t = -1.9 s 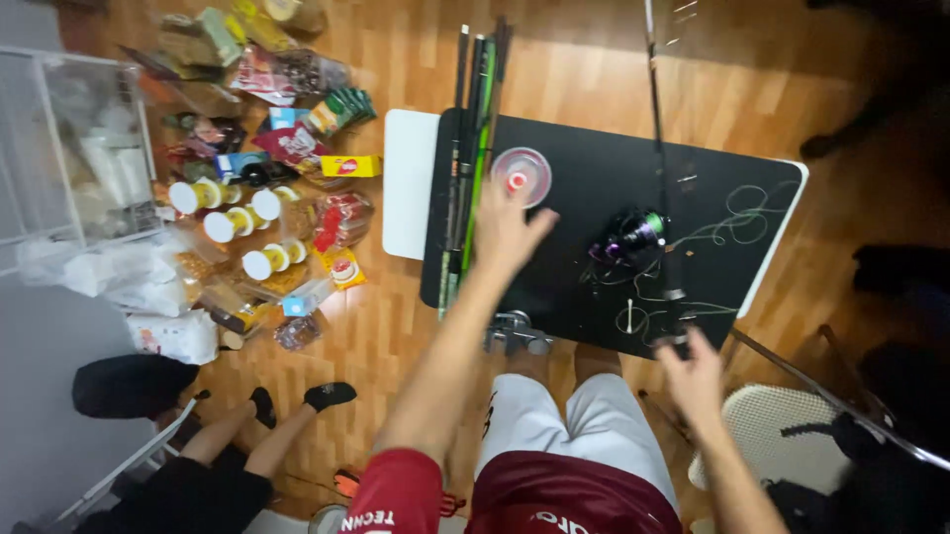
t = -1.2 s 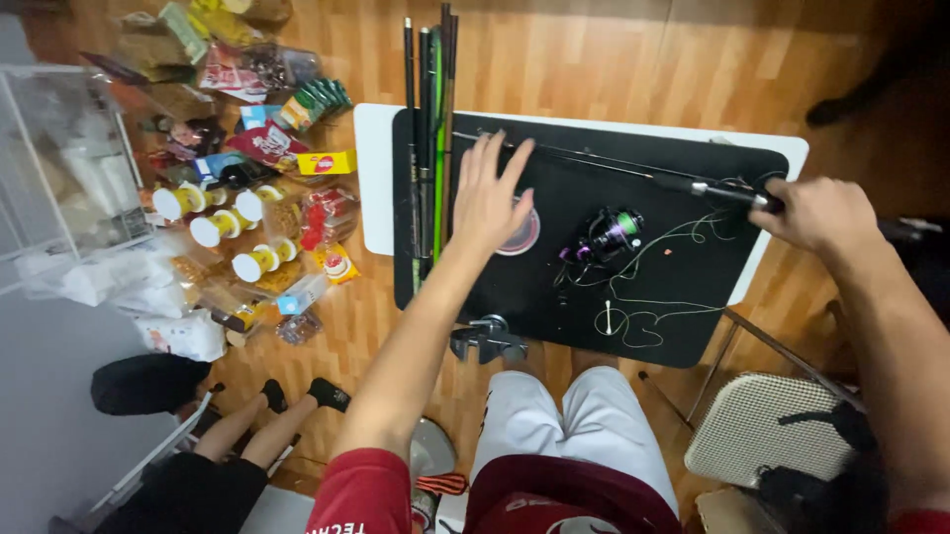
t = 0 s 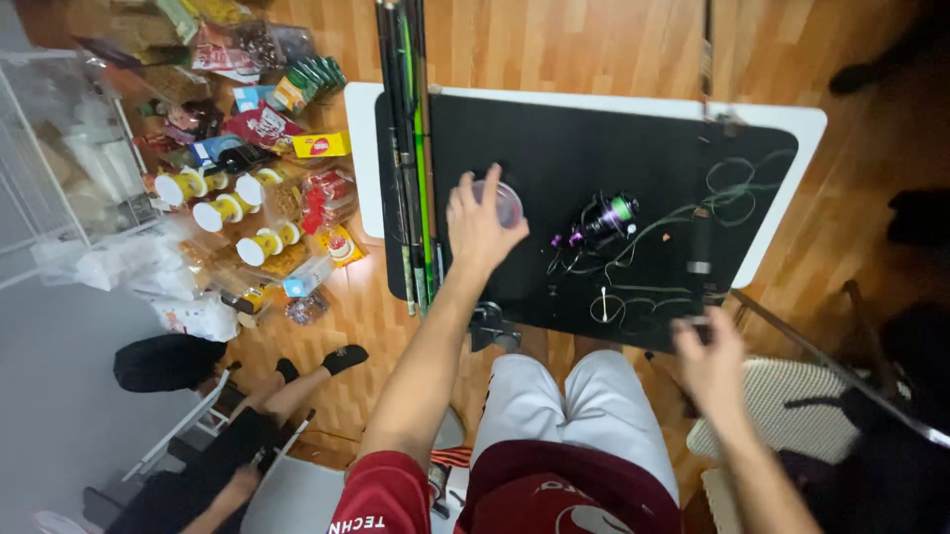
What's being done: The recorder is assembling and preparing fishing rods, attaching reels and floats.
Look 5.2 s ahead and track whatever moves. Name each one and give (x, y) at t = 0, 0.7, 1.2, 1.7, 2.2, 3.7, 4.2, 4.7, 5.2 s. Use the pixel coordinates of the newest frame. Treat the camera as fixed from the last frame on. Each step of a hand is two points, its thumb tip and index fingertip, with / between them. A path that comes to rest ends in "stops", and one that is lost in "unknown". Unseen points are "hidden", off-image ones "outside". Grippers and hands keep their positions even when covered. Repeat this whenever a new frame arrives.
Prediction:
black fishing rod: (702, 185) (516, 222) (541, 200) (535, 197) (547, 208) stops
black and purple spinning reel with green line: (603, 221) (603, 221) (603, 221) (612, 220) (637, 263) outside outside outside outside
round clear container with red center: (500, 205) (481, 211) stops
left hand: (522, 226)/(492, 166) (510, 228)/(497, 212) (548, 229)/(525, 197) (546, 233)/(516, 200) (620, 304)/(608, 234) outside outside outside outside
right hand: (679, 322)/(688, 315) (534, 308)/(548, 302) (536, 314)/(555, 304) (626, 234)/(637, 224) (670, 297)/(661, 307) outside outside outside outside

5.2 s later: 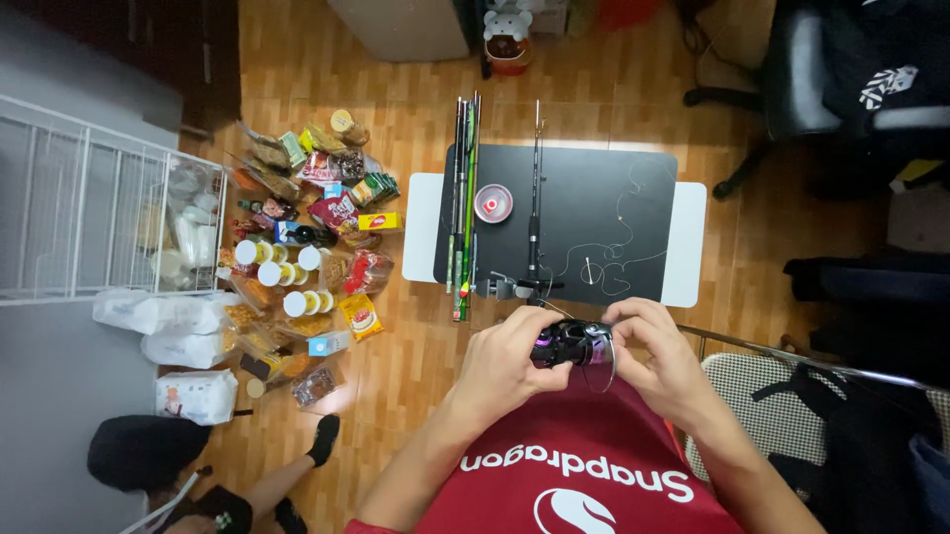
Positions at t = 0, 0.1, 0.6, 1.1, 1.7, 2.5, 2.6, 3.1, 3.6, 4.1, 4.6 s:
black and purple spinning reel with green line: (573, 344) (577, 346) (577, 346) (575, 389) (584, 409) (573, 427) (545, 408) (528, 389) (559, 415) (568, 313) (548, 271)
left hand: (567, 362)/(557, 318) (565, 365)/(556, 321) (573, 364)/(562, 320) (543, 396)/(565, 352) (552, 419)/(582, 381) (538, 441)/(562, 394) (514, 418)/(528, 374) (497, 401)/(515, 353) (522, 424)/(549, 376) (535, 342)/(531, 286) (532, 301)/(512, 257)
right hand: (614, 351)/(619, 345) (621, 351)/(626, 350) (610, 354)/(615, 345) (635, 346)/(621, 331) (622, 335)/(619, 350) (806, 151)/(793, 147) unknown

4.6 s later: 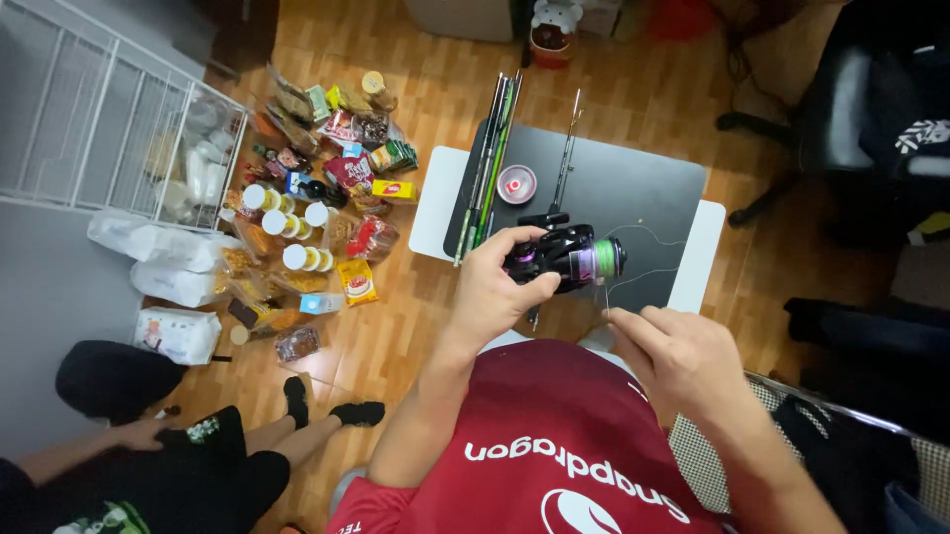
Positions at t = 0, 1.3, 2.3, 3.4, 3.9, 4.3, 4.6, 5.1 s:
black and purple spinning reel with green line: (570, 258) (592, 340) (580, 314) (585, 339) (581, 327) (578, 317) (579, 333) (577, 347)
left hand: (556, 280)/(543, 235) (567, 351)/(576, 313) (563, 327)/(561, 290) (569, 349)/(573, 318) (570, 339)/(568, 305) (568, 329)/(562, 295) (562, 342)/(567, 311) (560, 355)/(565, 325)
right hand: (619, 334)/(614, 309) (629, 314)/(629, 303) (619, 347)/(635, 344) (622, 332)/(624, 323) (621, 332)/(623, 326) (618, 373)/(620, 363) (620, 341)/(615, 329) (617, 349)/(611, 342)

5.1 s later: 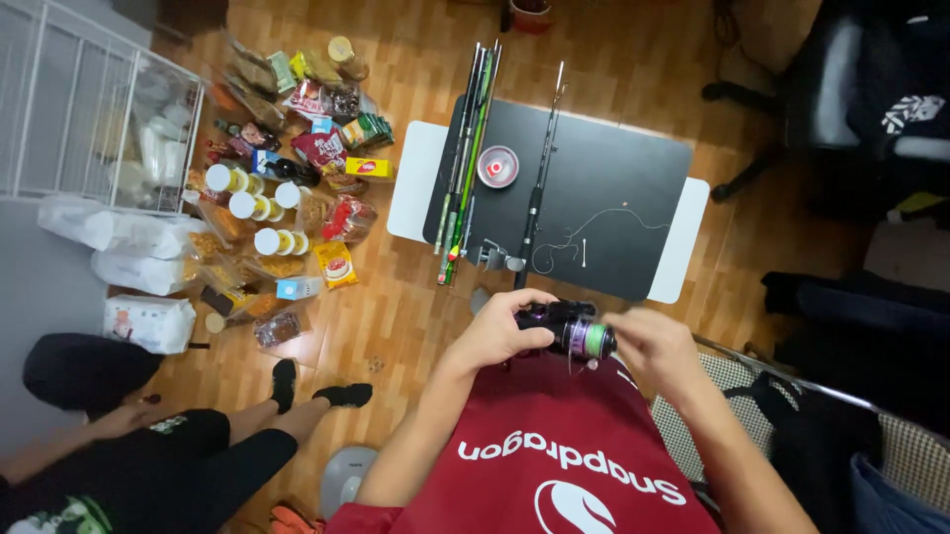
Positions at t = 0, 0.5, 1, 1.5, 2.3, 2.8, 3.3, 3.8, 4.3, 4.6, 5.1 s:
black and purple spinning reel with green line: (568, 331) (569, 323) (567, 322) (569, 329) (559, 296) (564, 314) (560, 307) (554, 332) (548, 310) (553, 314) (556, 314)
left hand: (551, 340)/(556, 307) (551, 333)/(556, 299) (548, 330)/(551, 296) (553, 338)/(560, 306) (546, 304)/(539, 274) (550, 323)/(547, 293) (544, 313)/(546, 292) (532, 331)/(544, 309) (529, 310)/(533, 297) (531, 313)/(541, 292) (534, 314)/(541, 291)
right hand: (609, 332)/(604, 324) (609, 319)/(606, 308) (611, 321)/(606, 309) (610, 313)/(604, 301) (591, 358)/(591, 346) (603, 362)/(607, 355) (618, 330)/(622, 324) (637, 308)/(636, 301) (703, 419)/(694, 419) (741, 286)/(747, 282) (591, 331)/(578, 314)

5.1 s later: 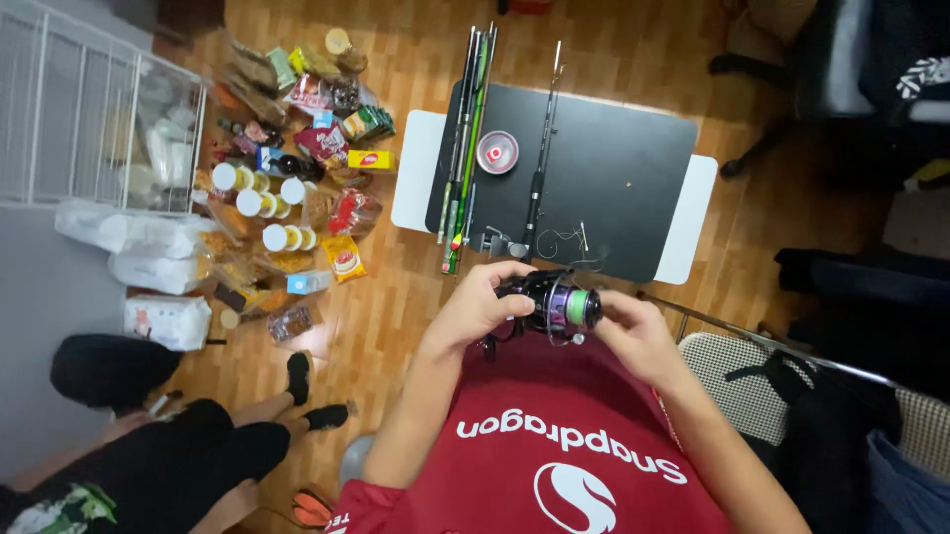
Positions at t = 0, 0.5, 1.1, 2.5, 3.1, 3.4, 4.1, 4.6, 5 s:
black and purple spinning reel with green line: (555, 304) (560, 302) (568, 309) (573, 320) (576, 324) (569, 307) (563, 312) (559, 294) (565, 304)
left hand: (533, 305)/(540, 282) (550, 312)/(542, 283) (554, 319)/(547, 285) (564, 327)/(562, 297) (559, 332)/(560, 301) (554, 315)/(547, 286) (554, 322)/(551, 294) (546, 302)/(538, 274) (546, 311)/(548, 285)
right hand: (593, 320)/(579, 303) (603, 327)/(596, 312) (611, 340)/(610, 329) (610, 321)/(613, 310) (609, 320)/(609, 309) (609, 355)/(615, 346) (607, 327)/(606, 318) (614, 352)/(615, 341) (608, 339)/(613, 329)

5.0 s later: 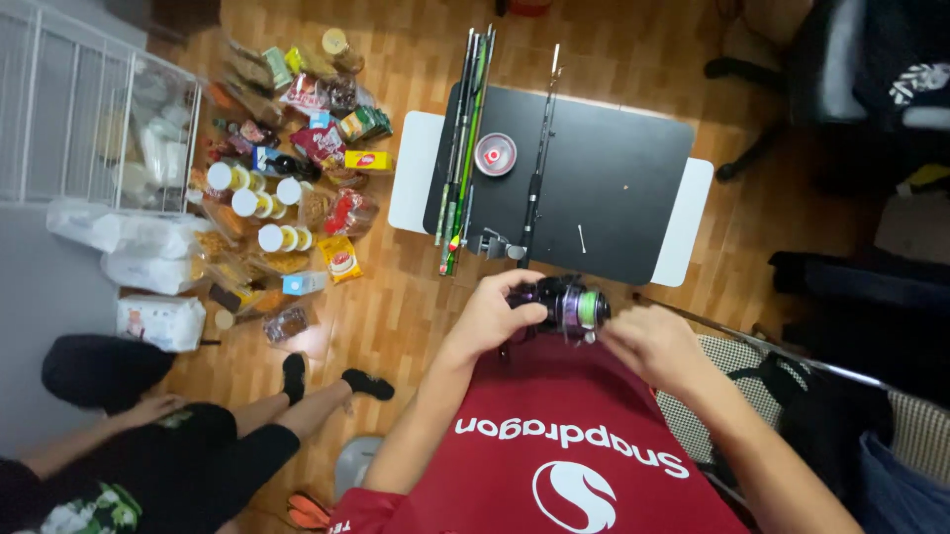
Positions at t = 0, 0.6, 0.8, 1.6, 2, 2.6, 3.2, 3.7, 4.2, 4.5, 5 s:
black and purple spinning reel with green line: (564, 307) (562, 300) (570, 316) (565, 312) (561, 318) (556, 297) (559, 285) (544, 280) (549, 301) (551, 320) (538, 274)
left hand: (545, 313)/(548, 287) (548, 308)/(543, 280) (555, 325)/(555, 294) (549, 321)/(545, 291) (543, 325)/(545, 297) (540, 305)/(542, 279) (545, 295)/(538, 266) (528, 290)/(521, 258) (532, 311)/(531, 281) (533, 330)/(537, 297) (519, 277)/(523, 267)
right hand: (606, 342)/(611, 333) (597, 356)/(600, 346) (605, 314)/(603, 302) (606, 370)/(594, 353) (608, 338)/(607, 325) (603, 343)/(607, 331) (607, 338)/(604, 327) (596, 333)/(595, 323) (596, 282)/(586, 254) (576, 301)/(576, 311) (571, 277)/(568, 280)

